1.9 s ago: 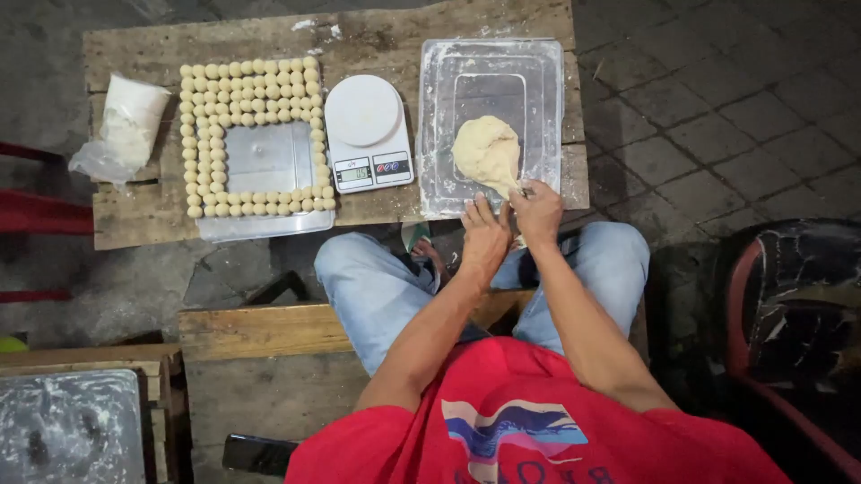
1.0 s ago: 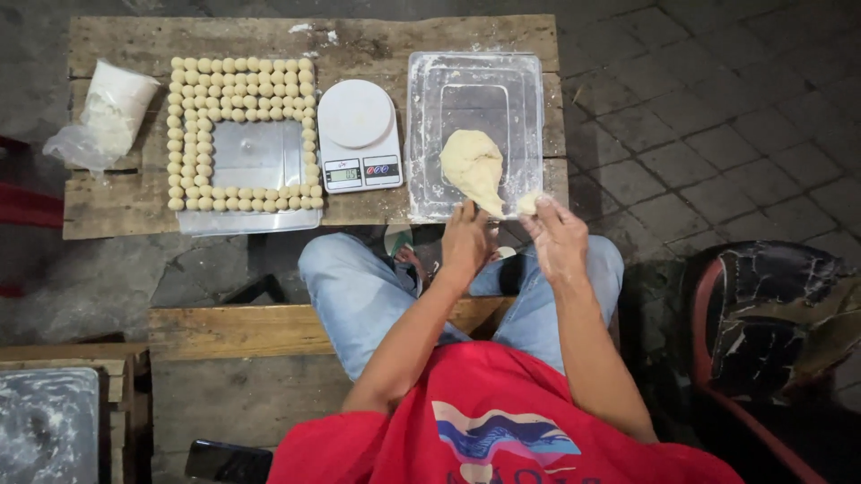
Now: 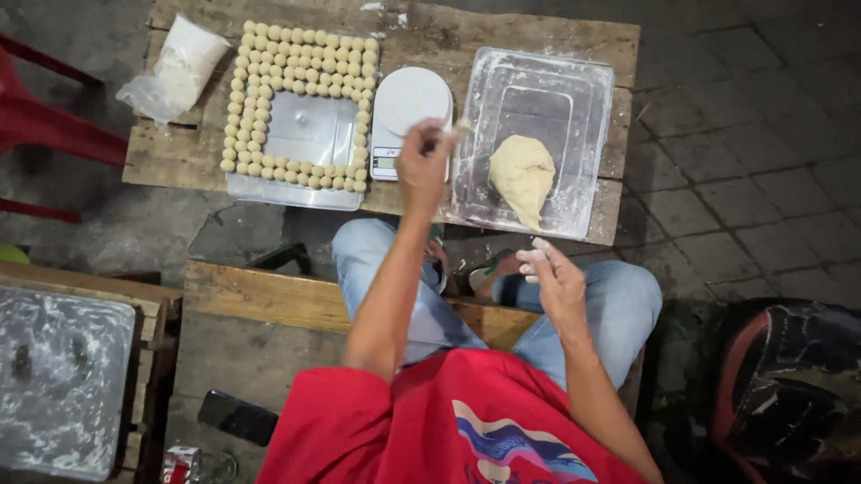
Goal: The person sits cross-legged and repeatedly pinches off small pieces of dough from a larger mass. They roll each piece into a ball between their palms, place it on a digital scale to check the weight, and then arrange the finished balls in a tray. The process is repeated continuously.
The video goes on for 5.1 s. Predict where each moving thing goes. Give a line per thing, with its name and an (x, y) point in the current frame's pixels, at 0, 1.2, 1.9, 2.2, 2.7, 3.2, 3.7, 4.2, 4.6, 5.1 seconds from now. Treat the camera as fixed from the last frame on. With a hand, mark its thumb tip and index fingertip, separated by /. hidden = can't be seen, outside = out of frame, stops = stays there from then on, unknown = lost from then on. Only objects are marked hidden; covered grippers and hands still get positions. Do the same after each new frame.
small dough piece: (461, 128) (414, 87) (414, 87) (418, 82) (445, 148) (474, 216) (490, 294) hidden hidden hidden
left hand: (459, 138)/(444, 125) (491, 267)/(493, 263) (394, 107)/(401, 61) (400, 96)/(413, 69) (419, 105)/(426, 88) (477, 226)/(474, 221) (478, 278)/(482, 269) (477, 265)/(519, 266) (447, 253)/(484, 233) (486, 275)/(501, 274)
right hand: (536, 254)/(536, 242) (517, 275)/(514, 273) (512, 276)/(507, 273) (513, 272)/(506, 271) (512, 279)/(511, 273) (511, 278)/(511, 265) (490, 298)/(492, 288) (492, 283)/(492, 248) (447, 337)/(442, 287) (476, 284)/(476, 239)

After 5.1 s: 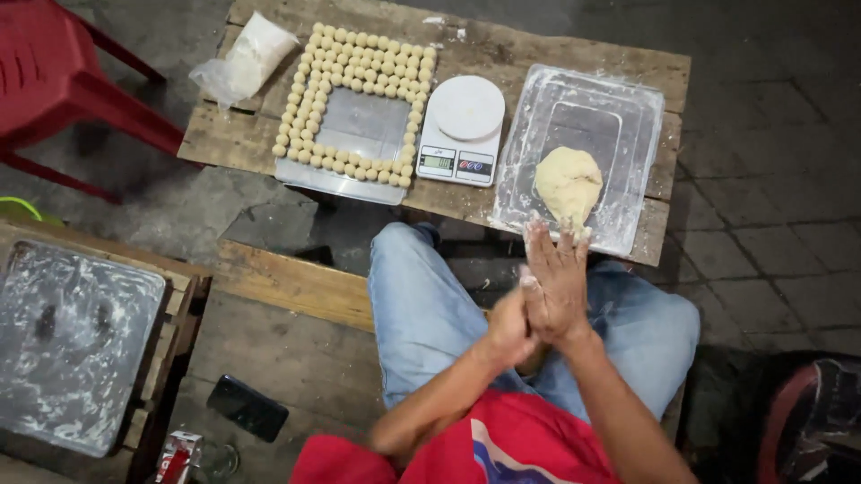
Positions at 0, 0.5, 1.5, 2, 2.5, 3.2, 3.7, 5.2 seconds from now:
small dough piece: hidden hidden hidden hidden hidden hidden (585, 236) (475, 94)
left hand: (529, 278)/(544, 280) (504, 226)/(536, 223) (342, 105)/(333, 83) (335, 95)/(326, 98) (505, 199)/(508, 187) (569, 223)/(583, 203) (569, 224)/(583, 204) (471, 102)/(472, 88)
right hand: (524, 280)/(529, 232) (500, 277)/(504, 233) (500, 291)/(509, 279) (499, 288)/(507, 278) (505, 282)/(511, 276) (582, 221)/(588, 210) (585, 233)/(595, 230) (549, 291)/(541, 289)

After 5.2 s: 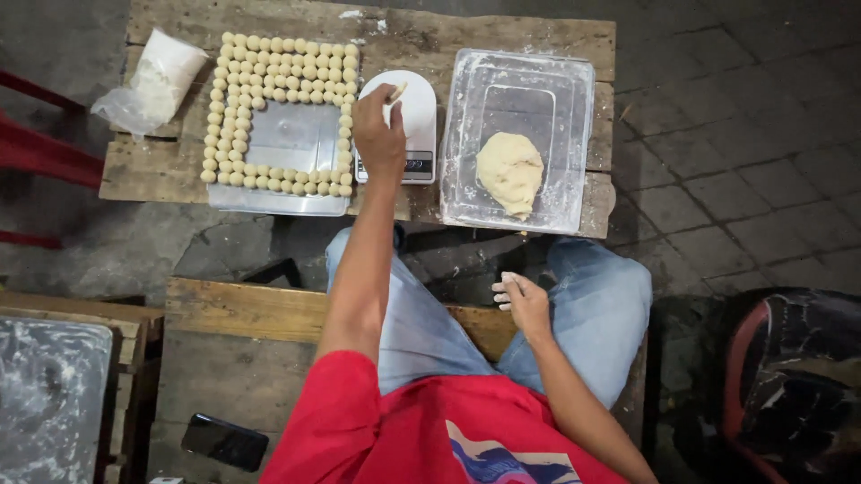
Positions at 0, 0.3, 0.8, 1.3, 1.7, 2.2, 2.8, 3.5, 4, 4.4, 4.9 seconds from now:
small dough piece: (397, 93) (395, 116) (407, 111) (396, 107) (385, 111) (433, 190) (488, 281) (481, 277) hidden hidden hidden
left hand: (395, 101)/(393, 88) (386, 125)/(390, 109) (403, 124)/(409, 101) (390, 129)/(388, 118) (376, 135)/(367, 111) (392, 113)/(387, 108) (486, 288)/(485, 277) (465, 266)/(478, 257) (473, 250)/(508, 251) (490, 268)/(512, 255) (477, 249)/(501, 302)
right hand: (507, 277)/(501, 275) (502, 279)/(502, 275) (497, 279)/(498, 276) (485, 280)/(492, 278) (494, 279)/(496, 276) (492, 278)/(497, 276) (481, 278)/(485, 276) (469, 295)/(472, 287) (460, 334)/(451, 273) (448, 346)/(431, 281) (494, 301)/(493, 246)

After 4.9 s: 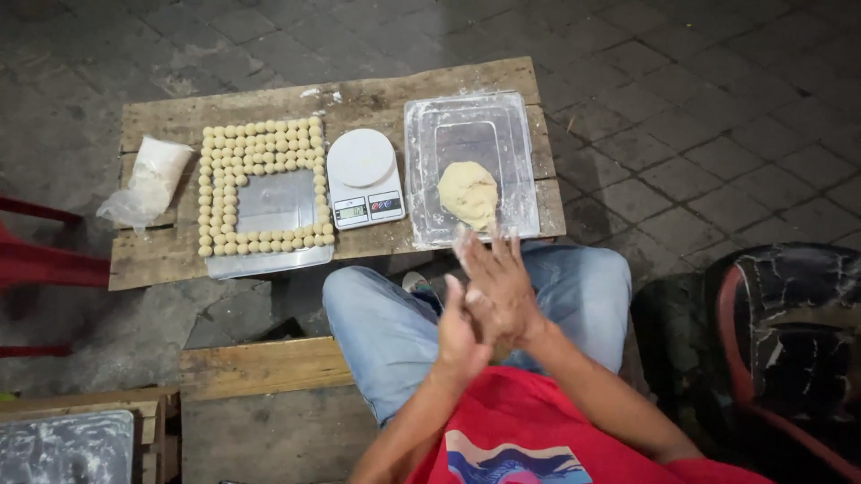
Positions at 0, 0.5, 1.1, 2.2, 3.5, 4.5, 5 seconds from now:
small dough piece: hidden hidden hidden hidden hidden (492, 226) (507, 203)
left hand: (444, 254)/(473, 294) (470, 288)/(478, 263) (464, 277)/(469, 273) (246, 189)/(225, 181) (467, 242)/(460, 228) (472, 224)/(477, 210) (479, 227)/(467, 201)
right hand: (468, 296)/(458, 249) (448, 353)/(418, 301) (495, 253)/(506, 212) (631, 226)/(640, 215) (487, 228)/(502, 208) (491, 227)/(497, 221) (520, 202)/(523, 202)

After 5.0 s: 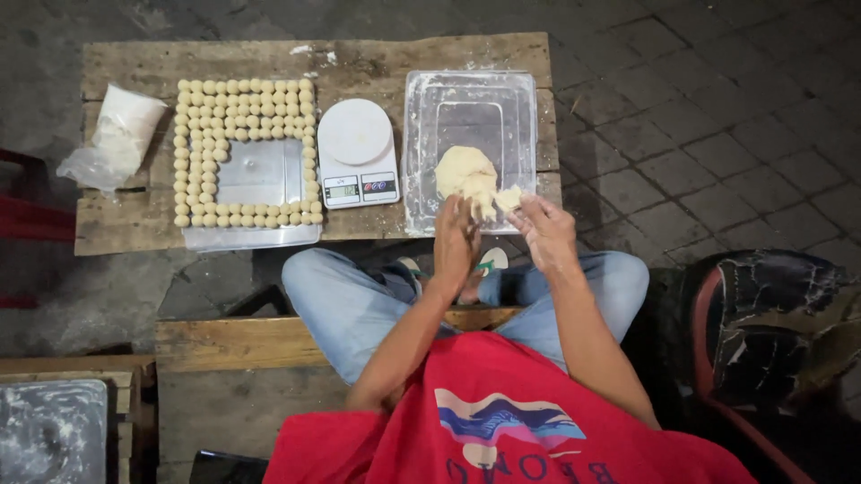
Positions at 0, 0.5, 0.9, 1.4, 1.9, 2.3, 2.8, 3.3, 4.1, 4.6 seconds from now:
small dough piece: (509, 199) (492, 215) (511, 213) (508, 202) (521, 212) (487, 216) (482, 228) (465, 227) (357, 135) (357, 135)
left hand: (477, 222)/(468, 195) (484, 219)/(477, 206) (463, 193)/(445, 172) (485, 203)/(470, 180) (461, 201)/(458, 195) (479, 220)/(472, 209) (478, 241)/(474, 220) (464, 231)/(457, 221) (387, 173)/(372, 160) (452, 265)/(450, 258)
right hand: (522, 199)/(525, 200) (493, 220)/(500, 210) (516, 219)/(527, 209) (525, 217)/(526, 208) (518, 210)/(520, 203) (493, 220)/(501, 207) (487, 231)/(489, 222) (483, 226)/(482, 218) (491, 269)/(492, 268) (481, 274)/(491, 271)

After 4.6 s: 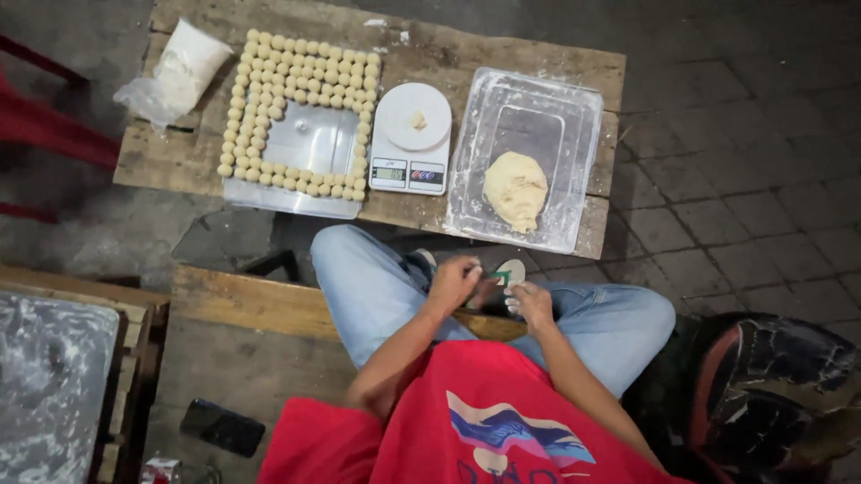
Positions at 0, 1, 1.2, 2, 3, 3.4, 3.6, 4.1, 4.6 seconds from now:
small dough piece: (418, 121) (421, 127) (493, 242) hidden hidden hidden hidden (484, 250) (296, 151)
left hand: (481, 269)/(479, 262) (423, 132)/(416, 120) (489, 245)/(489, 245) (497, 243)/(519, 235) (509, 273)/(521, 267) (490, 215)/(518, 212) (495, 210)/(522, 201) (485, 234)/(493, 238) (313, 154)/(303, 140)
right hand: (505, 284)/(514, 282) (513, 274)/(513, 265) (505, 274)/(518, 244) (507, 263)/(509, 230) (505, 270)/(525, 216) (476, 287)/(487, 227) (464, 267)/(475, 211) (514, 219)/(531, 180) (507, 281)/(501, 280)

